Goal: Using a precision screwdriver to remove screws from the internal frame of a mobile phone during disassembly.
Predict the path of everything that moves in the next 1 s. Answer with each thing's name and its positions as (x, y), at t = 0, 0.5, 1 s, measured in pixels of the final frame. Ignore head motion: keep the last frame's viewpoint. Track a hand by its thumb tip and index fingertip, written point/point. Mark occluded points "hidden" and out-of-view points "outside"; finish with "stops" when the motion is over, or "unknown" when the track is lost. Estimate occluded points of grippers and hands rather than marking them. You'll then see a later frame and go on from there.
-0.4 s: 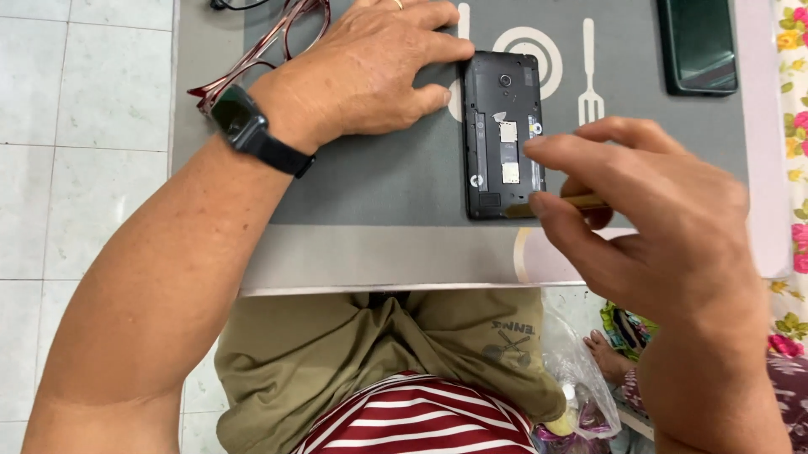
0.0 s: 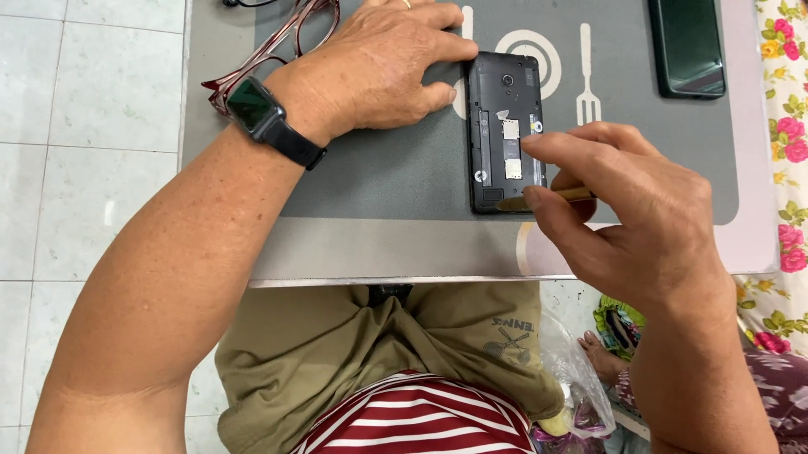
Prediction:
right hand: (536, 177)/(529, 150) (518, 175)/(516, 153) (513, 180)/(505, 151)

